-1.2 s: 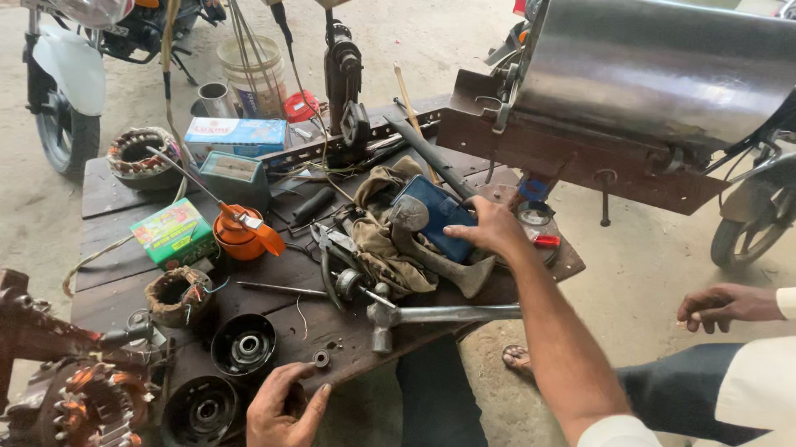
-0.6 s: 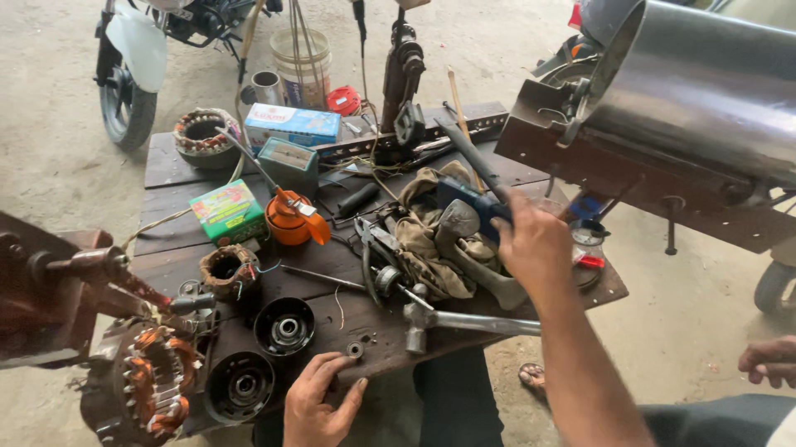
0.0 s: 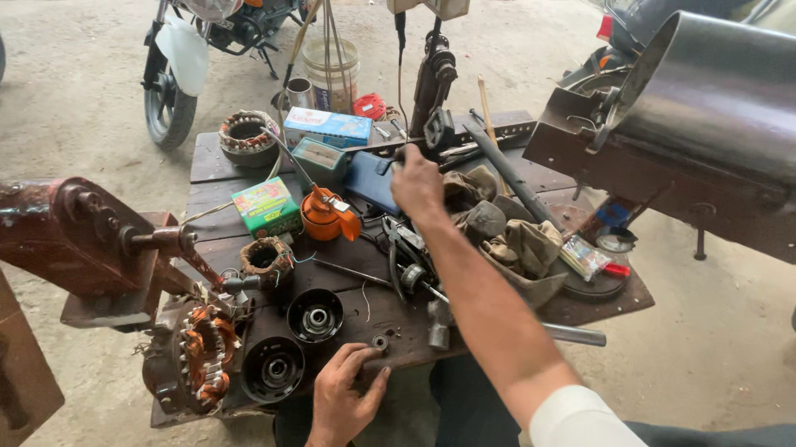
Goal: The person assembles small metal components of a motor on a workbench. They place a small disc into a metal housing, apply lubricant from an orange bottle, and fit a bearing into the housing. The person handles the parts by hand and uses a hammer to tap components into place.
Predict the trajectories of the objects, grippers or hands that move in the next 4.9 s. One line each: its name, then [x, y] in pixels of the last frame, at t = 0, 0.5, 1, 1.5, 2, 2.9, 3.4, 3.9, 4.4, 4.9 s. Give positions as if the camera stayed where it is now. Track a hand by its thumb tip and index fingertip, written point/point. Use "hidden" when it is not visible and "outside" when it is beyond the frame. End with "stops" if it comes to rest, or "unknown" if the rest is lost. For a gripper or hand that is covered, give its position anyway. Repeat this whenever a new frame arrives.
three-armed iron shoe anvil: [507, 261] [507, 261] [507, 261] [522, 257] [538, 325] [410, 400] [392, 387] [395, 339] [382, 319] [384, 322]
steel-handled hammer: [485, 325] [485, 325] [485, 325] [495, 312] [500, 313] [489, 317] stops
small metal bushing: [379, 343] [379, 343] [379, 343] [379, 343] [379, 343] [365, 316] [358, 301] [333, 366] [371, 390] [423, 372]
left hand: [386, 371]/[376, 352] [385, 367]/[374, 344] [449, 366]/[443, 315] [458, 327]/[458, 291] [453, 318]/[448, 293] [358, 336]/[376, 313] [368, 315]/[367, 275] [344, 376]/[320, 330] [383, 404]/[364, 363] [427, 392]/[417, 364]
right hand: [392, 165]/[400, 159] [399, 231]/[402, 218] [478, 275]/[533, 242] [469, 200]/[478, 196] [571, 359]/[561, 329] outside outside [414, 341]/[422, 315] [390, 319]/[390, 305] [429, 378]/[421, 368]

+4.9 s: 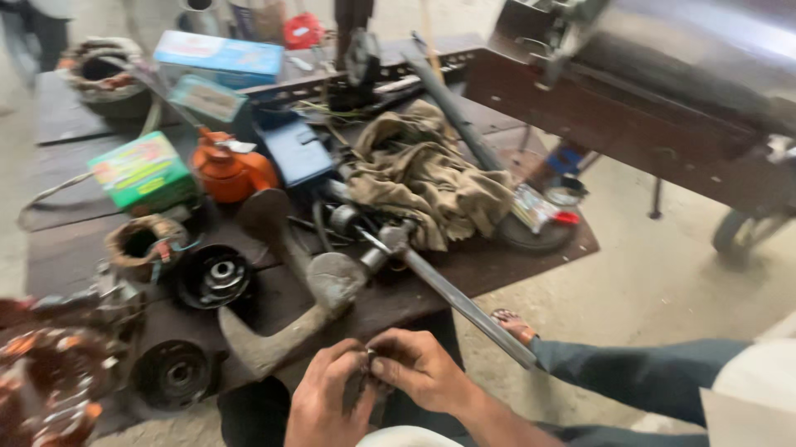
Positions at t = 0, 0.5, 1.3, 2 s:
teal rectangular box: [211, 108] [211, 108] [219, 129] [275, 129]
left hand: [373, 379]/[359, 354] [332, 376]/[310, 361] [263, 413]/[240, 401] [267, 410]/[248, 385]
right hand: [375, 365]/[368, 353] [472, 267]/[486, 255] [264, 130]/[276, 94] [348, 130]/[376, 52]

